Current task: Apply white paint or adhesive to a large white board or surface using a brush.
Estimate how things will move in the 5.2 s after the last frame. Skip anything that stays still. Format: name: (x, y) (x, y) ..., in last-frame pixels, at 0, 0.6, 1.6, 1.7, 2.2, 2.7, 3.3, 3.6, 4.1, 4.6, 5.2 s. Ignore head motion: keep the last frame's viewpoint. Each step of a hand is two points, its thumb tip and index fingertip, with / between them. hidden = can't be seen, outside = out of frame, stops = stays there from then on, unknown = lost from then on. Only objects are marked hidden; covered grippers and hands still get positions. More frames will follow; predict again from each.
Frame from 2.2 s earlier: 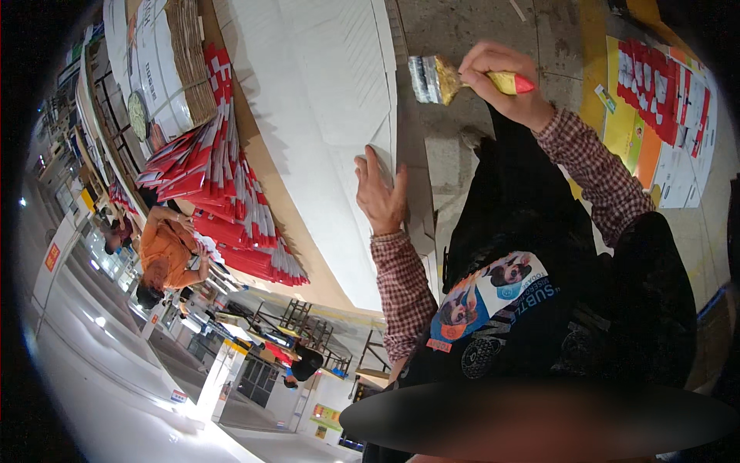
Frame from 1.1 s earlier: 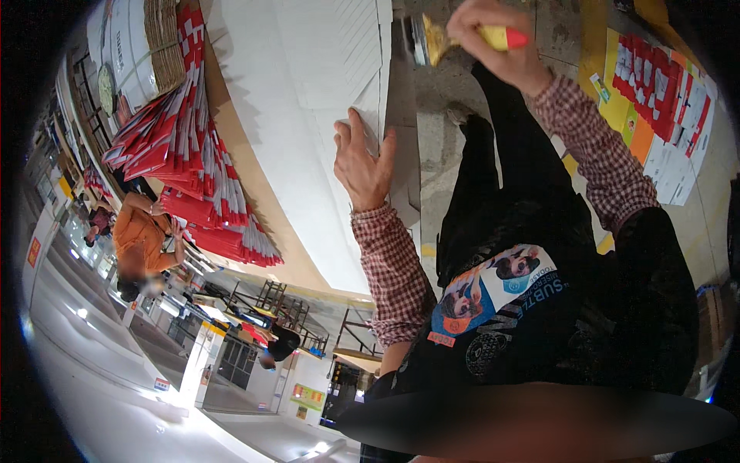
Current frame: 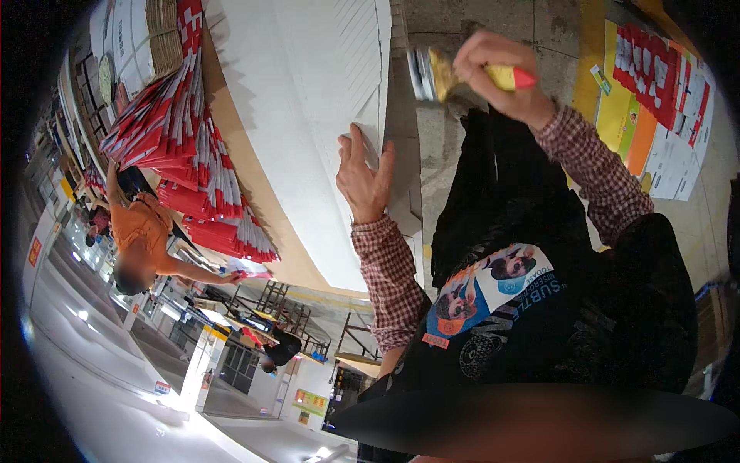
paintbrush with yellow and red handle: (458, 75) (473, 108) (457, 104) (456, 128) (464, 107) (468, 137) (457, 134) (468, 170) (473, 151) (468, 168) (457, 180)
left hand: (389, 147)/(352, 127) (421, 138)/(356, 133) (399, 169)/(362, 150) (397, 171)/(361, 153) (401, 169)/(360, 149) (410, 194)/(359, 184) (400, 201)/(367, 183) (420, 189)/(364, 179) (404, 221)/(369, 204) (398, 225)/(370, 205) (403, 219)/(373, 199)
right hand: (462, 72)/(468, 77) (480, 102)/(483, 105) (457, 104)/(461, 103) (457, 127)/(462, 126) (466, 105)/(468, 103) (475, 134)/(479, 137) (461, 138)/(464, 137) (474, 170)/(476, 169) (510, 167)/(507, 162) (475, 167)/(476, 166) (463, 178)/(464, 176)

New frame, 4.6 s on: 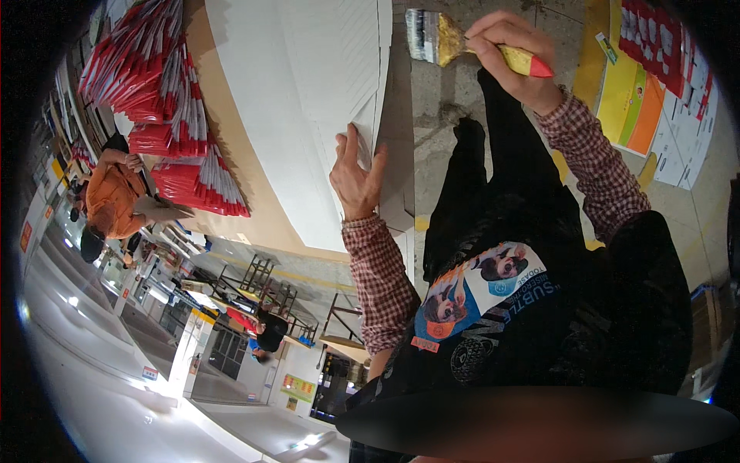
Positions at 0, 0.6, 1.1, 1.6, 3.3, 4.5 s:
paintbrush with yellow and red handle: (467, 45) (454, 66) (480, 99) (459, 104) (455, 159) (448, 172)
left hand: (382, 148)/(348, 127) (388, 140)/(352, 120) (415, 150)/(353, 141) (388, 165)/(354, 144) (399, 185)/(361, 164) (399, 203)/(364, 185)
right hand: (476, 42)/(477, 43) (462, 62)/(463, 62) (490, 100)/(490, 98) (463, 103)/(463, 102) (458, 156)/(459, 155) (451, 176)/(455, 173)

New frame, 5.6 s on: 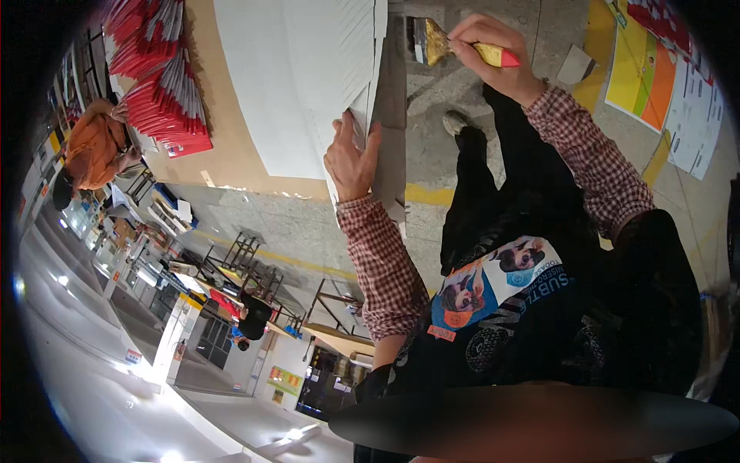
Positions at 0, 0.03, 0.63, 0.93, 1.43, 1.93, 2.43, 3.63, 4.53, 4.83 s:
paintbrush with yellow and red handle: (452, 46) (455, 50) (471, 76) (467, 88) (395, 65) (465, 125) (450, 107) (454, 152) (465, 177) (465, 182)
left hand: (376, 127)/(346, 115) (376, 128)/(346, 115) (415, 123)/(353, 116) (401, 149)/(350, 131) (387, 155)/(353, 135) (412, 148)/(357, 138) (387, 170)/(356, 148) (391, 186)/(358, 166) (407, 175)/(365, 157) (405, 179)/(364, 172)
right hand: (456, 45)/(459, 44) (456, 49)/(458, 48) (482, 76)/(482, 77) (474, 87)/(475, 87) (456, 85)/(459, 84) (473, 124)/(476, 125) (451, 107)/(454, 106) (458, 153)/(461, 152) (472, 179)/(471, 178) (470, 183)/(474, 182)

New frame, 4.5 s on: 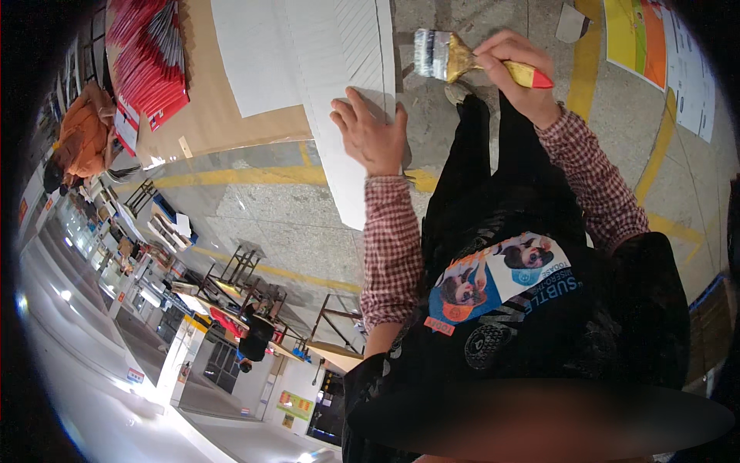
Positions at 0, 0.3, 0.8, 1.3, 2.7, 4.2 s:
paintbrush with yellow and red handle: (474, 61) (476, 73) (444, 42) (433, 78) (438, 67) (588, 12)
left hand: (404, 109)/(352, 89) (403, 122)/(351, 106) (385, 129)/(350, 103) (386, 123)/(350, 99) (391, 110)/(357, 86) (317, 127)/(335, 119)
right hand: (483, 61)/(481, 62) (482, 72)/(487, 74) (450, 44)/(453, 42) (442, 78)/(445, 76) (445, 60)/(452, 61) (630, 19)/(616, 12)

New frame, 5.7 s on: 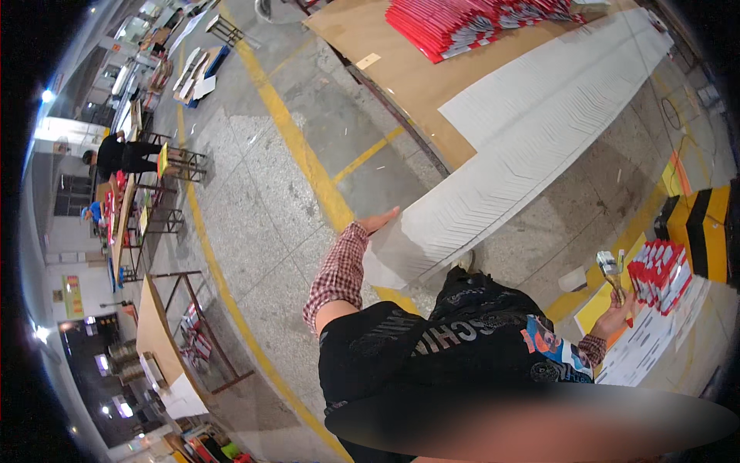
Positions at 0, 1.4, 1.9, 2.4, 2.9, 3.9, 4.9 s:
paintbrush with yellow and red handle: (614, 281) (641, 211) (656, 186) (641, 172) (640, 189) (636, 223) (667, 163)
left hand: (398, 211)/(394, 219) (379, 251)/(382, 264) (402, 280)/(411, 248) (373, 284)/(375, 257) (335, 297)/(341, 271) (409, 147)/(380, 133) (455, 105)/(431, 103)
right hand: (629, 292)/(627, 288) (660, 227)/(652, 221) (674, 195)/(667, 192) (660, 181)/(653, 181) (661, 200)/(654, 197) (654, 244)/(648, 241) (683, 181)/(675, 175)

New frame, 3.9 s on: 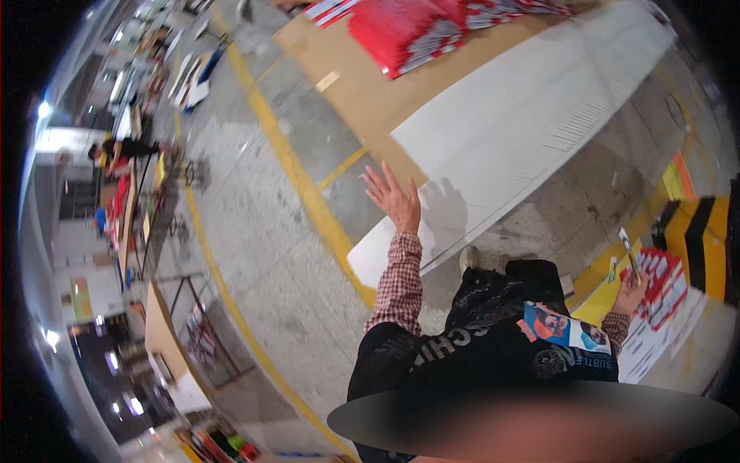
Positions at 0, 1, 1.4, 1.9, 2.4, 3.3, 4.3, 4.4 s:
paintbrush with yellow and red handle: (630, 252) (669, 190) (669, 122) (694, 83) hidden hidden (687, 65) (686, 65)
left hand: (411, 177)/(382, 163) (459, 129)/(435, 126) (550, 57)/(534, 45) (651, 70)/(645, 57) (639, 58)/(633, 56) (636, 58)/(633, 56) (658, 63)/(651, 45) (658, 63)/(652, 45)
right hand: (645, 276)/(640, 271) (683, 210)/(676, 203) (682, 131)/(679, 131) unknown

